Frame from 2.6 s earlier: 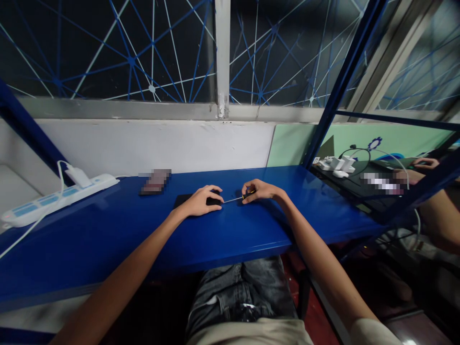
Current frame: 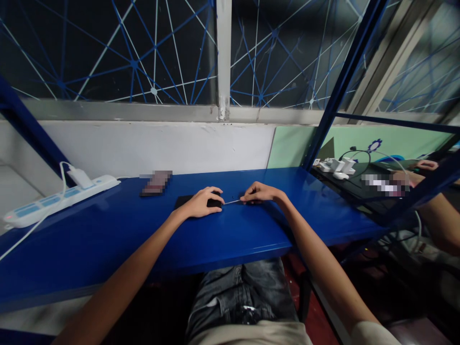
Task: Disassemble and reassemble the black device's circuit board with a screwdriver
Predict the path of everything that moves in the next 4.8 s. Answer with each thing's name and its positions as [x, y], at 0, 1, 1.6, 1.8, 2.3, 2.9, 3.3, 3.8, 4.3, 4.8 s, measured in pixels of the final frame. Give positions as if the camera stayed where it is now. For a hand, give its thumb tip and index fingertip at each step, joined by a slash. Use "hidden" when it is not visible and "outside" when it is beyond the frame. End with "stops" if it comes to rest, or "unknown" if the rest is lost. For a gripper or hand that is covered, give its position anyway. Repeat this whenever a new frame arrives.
small screwdriver with black and yellow handle: [241, 199] [242, 200] [242, 201] [242, 200] [239, 201] [239, 202] [240, 202] [239, 202] [240, 202] [246, 189]
left hand: [222, 209]/[225, 205] [222, 210]/[225, 205] [222, 209]/[225, 205] [222, 209]/[225, 205] [221, 211]/[224, 205] [222, 211]/[225, 199] [221, 211]/[226, 199] [222, 211]/[226, 199] [222, 211]/[226, 199] [215, 208]/[221, 194]
right hand: [242, 201]/[246, 205] [242, 204]/[246, 204] [243, 204]/[245, 204] [241, 200]/[245, 205] [241, 203]/[244, 206] [239, 203]/[245, 206] [241, 208]/[242, 203] [239, 202]/[242, 205] [239, 200]/[243, 206] [242, 189]/[253, 195]

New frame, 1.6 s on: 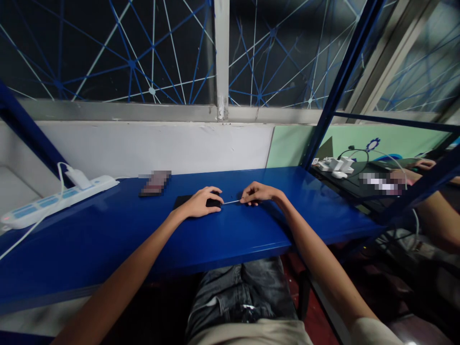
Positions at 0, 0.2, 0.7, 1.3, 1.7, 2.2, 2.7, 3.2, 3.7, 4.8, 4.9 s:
small screwdriver with black and yellow handle: [241, 200] [241, 199] [238, 201] [238, 202] [239, 202] [238, 201] [239, 201] [245, 189] stops
left hand: [221, 209]/[224, 205] [221, 209]/[224, 205] [220, 211]/[223, 205] [221, 211]/[224, 199] [220, 211]/[225, 198] [221, 211]/[225, 199] [221, 210]/[225, 199] [214, 208]/[220, 194] [210, 201]/[212, 188] [182, 204]/[208, 193] [182, 205]/[209, 193]
right hand: [241, 203]/[244, 204] [240, 200]/[244, 205] [240, 202]/[243, 205] [238, 202]/[244, 206] [240, 208]/[241, 202] [238, 202]/[241, 205] [238, 200]/[242, 205] [241, 189]/[252, 194] stops

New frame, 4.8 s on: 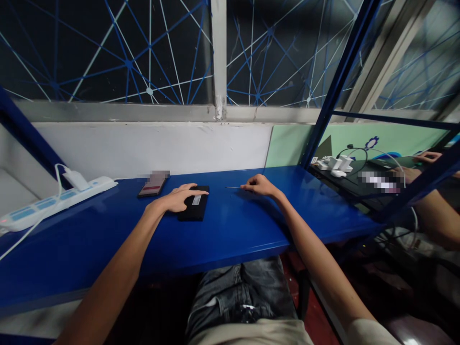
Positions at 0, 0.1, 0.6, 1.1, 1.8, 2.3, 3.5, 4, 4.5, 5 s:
small screwdriver with black and yellow handle: [244, 188] [245, 188] [245, 188] [244, 187] [249, 191] [249, 191] [237, 194] stops
left hand: [181, 205]/[207, 193] [181, 205]/[208, 193] [180, 208]/[206, 195] [190, 213]/[200, 193] [216, 211]/[218, 193] [219, 211]/[220, 192] [220, 199]/[221, 200] [220, 202]/[222, 193] [218, 210]/[219, 187] [218, 211]/[219, 189]
right hand: [241, 187]/[251, 193] [241, 187]/[251, 193] [241, 187]/[251, 193] [241, 186]/[251, 193] [249, 189]/[255, 194] [247, 189]/[253, 194] [237, 196]/[239, 197] [238, 193]/[240, 195] stops

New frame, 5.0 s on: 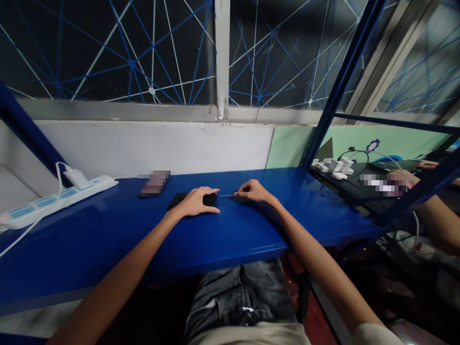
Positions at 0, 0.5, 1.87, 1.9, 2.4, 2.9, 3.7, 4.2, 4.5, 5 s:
right hand: [235, 194]/[240, 198] [237, 201]/[237, 195] [238, 203]/[240, 195] [238, 202]/[241, 196] [238, 202]/[241, 196] [238, 201]/[241, 196] [239, 198]/[244, 198] [239, 198]/[244, 197] [237, 199]/[241, 196] [236, 195]/[243, 200]

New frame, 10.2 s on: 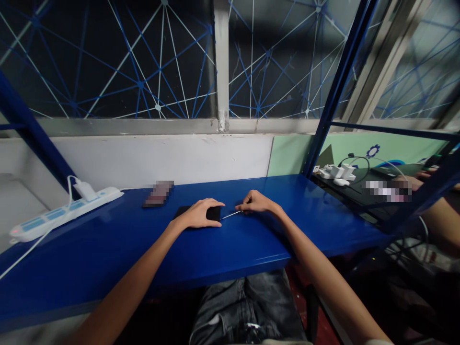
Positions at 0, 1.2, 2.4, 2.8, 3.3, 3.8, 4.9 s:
right hand: [236, 209]/[245, 214] [241, 215]/[243, 213] [240, 213]/[244, 215] [241, 215]/[245, 215] stops

